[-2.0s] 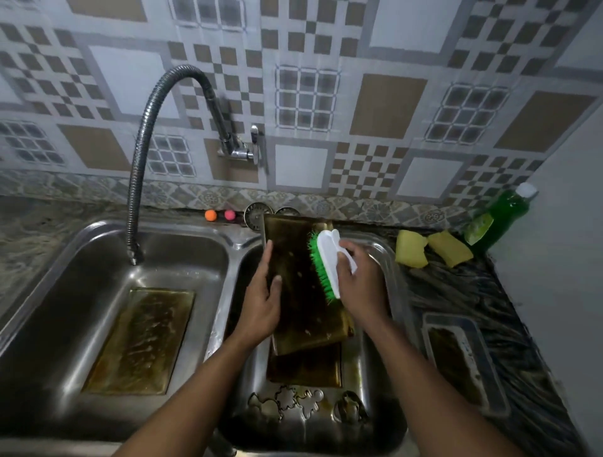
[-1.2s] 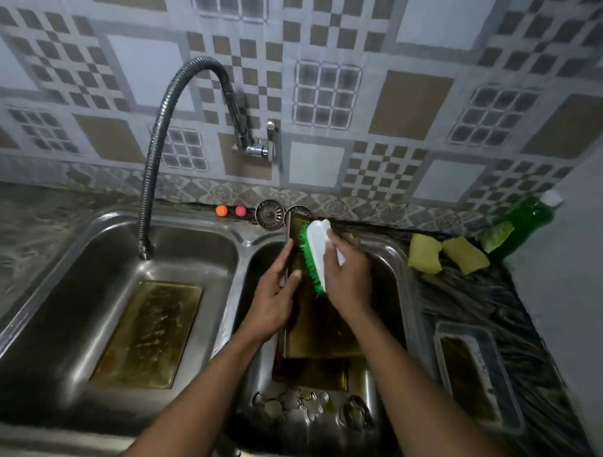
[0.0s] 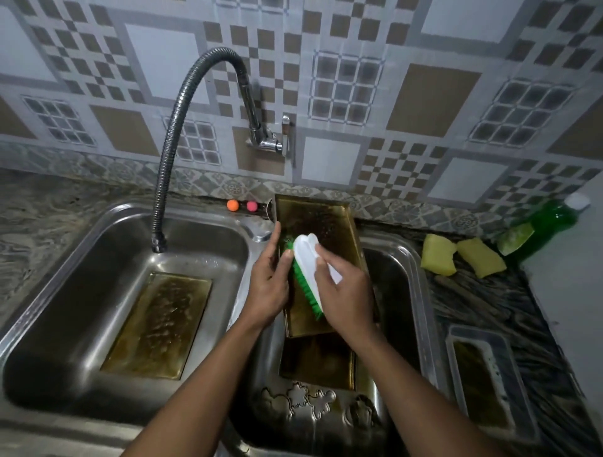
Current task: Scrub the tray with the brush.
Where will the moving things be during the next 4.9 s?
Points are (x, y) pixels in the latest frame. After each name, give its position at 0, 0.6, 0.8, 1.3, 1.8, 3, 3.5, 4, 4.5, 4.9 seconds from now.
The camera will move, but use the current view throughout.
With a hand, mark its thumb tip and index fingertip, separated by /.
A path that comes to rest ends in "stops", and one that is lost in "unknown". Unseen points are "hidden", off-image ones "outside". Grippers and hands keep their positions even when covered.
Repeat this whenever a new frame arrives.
white scrub brush with green bristles: (307, 271) (316, 283) (331, 273) (319, 320) (361, 287) (349, 242) (334, 265) (352, 264) (316, 292) (403, 252)
stained rectangular metal tray: (324, 261) (311, 252) (322, 270) (315, 252) (315, 261) (336, 287) (335, 296) (330, 286) (324, 273) (324, 280)
left hand: (288, 253)/(278, 224) (278, 240)/(265, 215) (293, 253)/(286, 226) (279, 243)/(272, 216) (281, 249)/(275, 222) (307, 267)/(303, 238) (301, 271)/(296, 245) (290, 266)/(285, 240) (286, 262)/(280, 237) (282, 262)/(277, 236)
right hand: (321, 260)/(319, 245) (330, 271)/(326, 257) (343, 260)/(342, 247) (322, 303)/(317, 289) (371, 277)/(369, 262) (365, 229)/(367, 218) (347, 252)/(347, 237) (364, 249)/(364, 237) (331, 286)/(329, 266) (403, 254)/(406, 231)

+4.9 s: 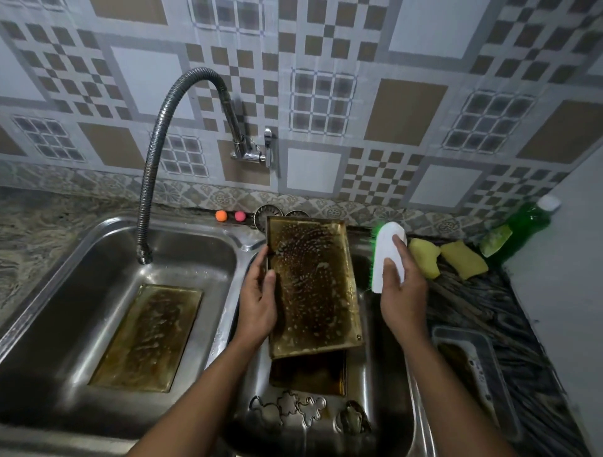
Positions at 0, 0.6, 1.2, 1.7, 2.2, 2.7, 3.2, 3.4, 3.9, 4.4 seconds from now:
white scrub brush with green bristles: (387, 257) (356, 274) (325, 291) (316, 300) (311, 271) (333, 255) (346, 256) (305, 277) (309, 290) (311, 294)
stained rectangular metal tray: (312, 286) (319, 294) (307, 305) (325, 303) (331, 292) (334, 308) (333, 303) (324, 270) stops
left hand: (271, 269)/(266, 244) (274, 276)/(271, 255) (308, 286)/(305, 262) (296, 286)/(291, 264) (298, 271)/(295, 250) (307, 274)/(309, 255) (304, 268)/(304, 251) (282, 246)/(289, 234) (287, 247)/(285, 232) (287, 250)/(286, 234)
right hand: (387, 259)/(390, 237) (359, 302)/(364, 276) (318, 311)/(324, 280) (328, 290)/(326, 275) (324, 260)/(323, 245) (348, 240)/(349, 230) (357, 243)/(358, 235) (320, 268)/(319, 253) (324, 280)/(323, 266) (325, 283)/(325, 269)

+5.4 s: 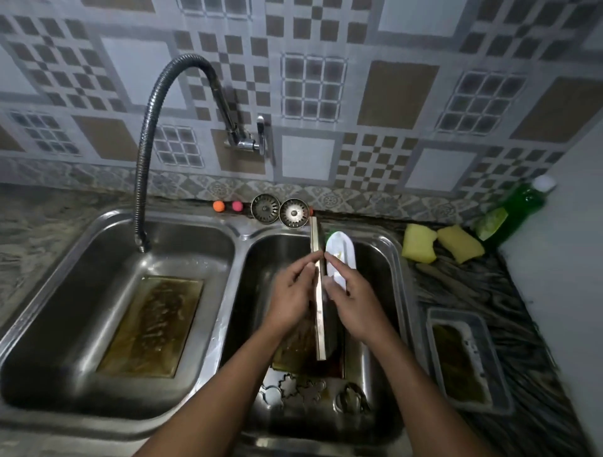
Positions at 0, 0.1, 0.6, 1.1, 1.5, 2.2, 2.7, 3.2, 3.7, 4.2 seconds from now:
white scrub brush with green bristles: (340, 259) (348, 263) (383, 271) (239, 288) (174, 305) (168, 293) (274, 277) (452, 347) (458, 346) (452, 342)
stained rectangular metal tray: (319, 287) (327, 288) (332, 300) (213, 303) (156, 318) stops
stained rectangular metal tray: (301, 347) (301, 347) (301, 347) (301, 347) (301, 347) (301, 347) (301, 347) (301, 347) (319, 325) (318, 319)
left hand: (310, 264)/(321, 248) (307, 259)/(319, 242) (300, 290)/(298, 271) (146, 313)/(153, 293) (93, 318)/(98, 312) (115, 304)/(121, 291) (210, 289)/(217, 278) (295, 328)/(286, 325) (289, 330)/(287, 327) (294, 330)/(295, 305)
right hand: (323, 278)/(322, 251) (321, 286)/(327, 253) (359, 292)/(360, 270) (213, 302)/(217, 291) (135, 309)/(154, 301) (147, 302)/(167, 287) (277, 286)/(289, 266) (465, 348)/(466, 332) (470, 347)/(470, 332) (462, 342)/(464, 330)

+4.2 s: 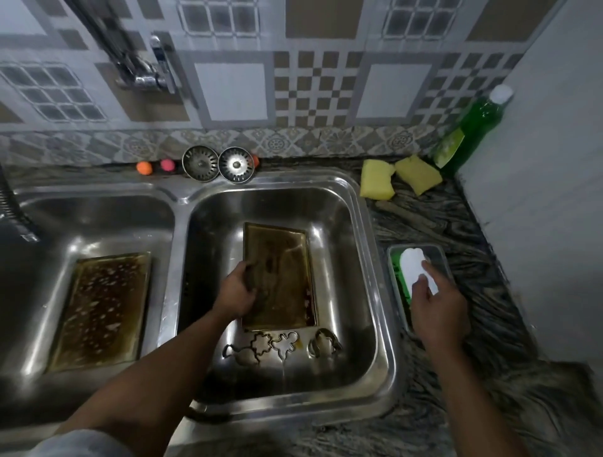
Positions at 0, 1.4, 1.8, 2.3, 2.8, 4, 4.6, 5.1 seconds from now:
white scrub brush with green bristles: (412, 276) (342, 206) (246, 198) (255, 206) (241, 226) (262, 218) (237, 254) (283, 268)
stained rectangular metal tray: (278, 277) (265, 210) (259, 245) (259, 249) (252, 237) (251, 234) (246, 206) (238, 205)
left hand: (257, 291)/(254, 265) (231, 242)/(235, 201) (226, 235)/(222, 208) (234, 236)/(226, 207) (221, 228)/(210, 200) (228, 224)/(218, 197) (195, 205)/(200, 182) (208, 208)/(186, 183)
right hand: (421, 275)/(423, 263) (355, 208)/(358, 185) (256, 195)/(257, 176) (265, 198)/(265, 183) (253, 220)/(250, 203) (276, 213)/(274, 194) (246, 248)/(237, 230) (292, 260)/(284, 246)

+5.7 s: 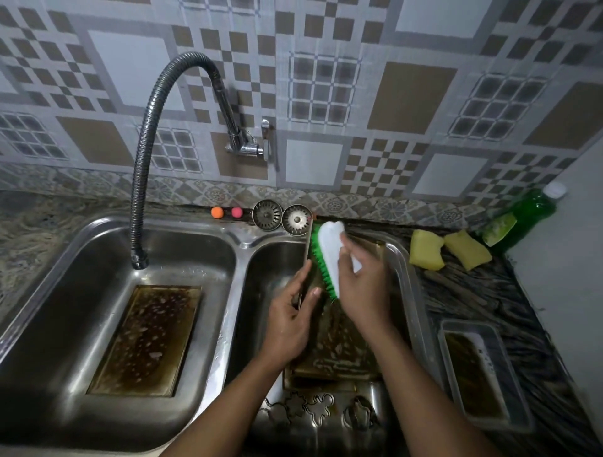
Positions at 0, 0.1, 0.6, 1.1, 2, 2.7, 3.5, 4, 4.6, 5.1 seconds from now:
white scrub brush with green bristles: (329, 256) (317, 276) (368, 270) (360, 270) (347, 271) (321, 300) (328, 273) (345, 284) (361, 288) (370, 301)
stained rectangular metal tray: (336, 306) (334, 298) (318, 286) (331, 308) (339, 322) (317, 277) (319, 290) (323, 290) (331, 309) (325, 323)
left hand: (317, 288)/(308, 260) (310, 283)/(299, 257) (292, 280)/(282, 252) (310, 306)/(291, 265) (313, 290)/(307, 263) (281, 255)/(277, 234) (282, 260)/(283, 240) (292, 261)/(289, 242) (316, 278)/(319, 251) (299, 294)/(318, 281)
right hand: (343, 250)/(342, 235) (330, 271)/(325, 256) (381, 272)/(377, 255) (373, 305)/(378, 279) (357, 258)/(357, 250) (332, 291)/(331, 274) (340, 262)/(340, 251) (357, 273)/(357, 261) (333, 309)/(334, 279) (344, 333)/(348, 295)

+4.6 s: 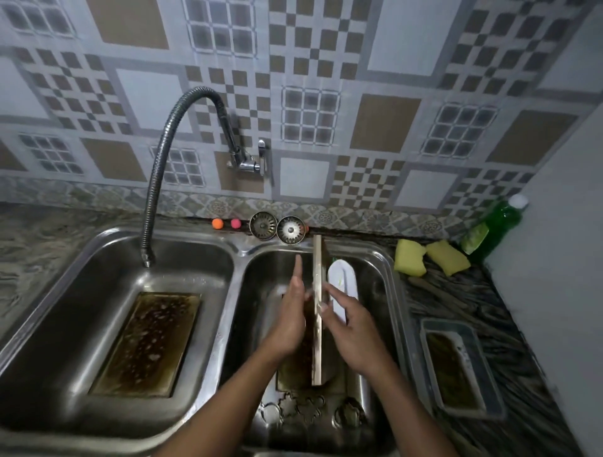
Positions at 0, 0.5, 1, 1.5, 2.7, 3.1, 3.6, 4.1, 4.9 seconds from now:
white scrub brush with green bristles: (342, 285) (349, 295) (198, 297) (179, 325) (308, 297) (448, 354) stops
stained rectangular metal tray: (318, 309) (312, 320) (181, 324) (148, 338) (142, 339) stops
stained rectangular metal tray: (303, 363) (303, 363) (303, 363) (303, 363) (303, 363) (303, 363) (303, 363) (315, 340) (309, 307)
left hand: (301, 273)/(306, 254) (286, 287)/(304, 279) (127, 332)/(138, 311) (98, 334)/(110, 319) (225, 315)/(228, 296) (298, 346)/(288, 335) (296, 359)/(290, 350) (282, 353)/(283, 338) (283, 329)/(294, 302)
right hand: (318, 304)/(319, 278) (327, 325)/(330, 290) (178, 321)/(183, 303) (152, 332)/(153, 321) (313, 304)/(325, 288) (461, 353)/(462, 343) (455, 353)/(455, 343) stops

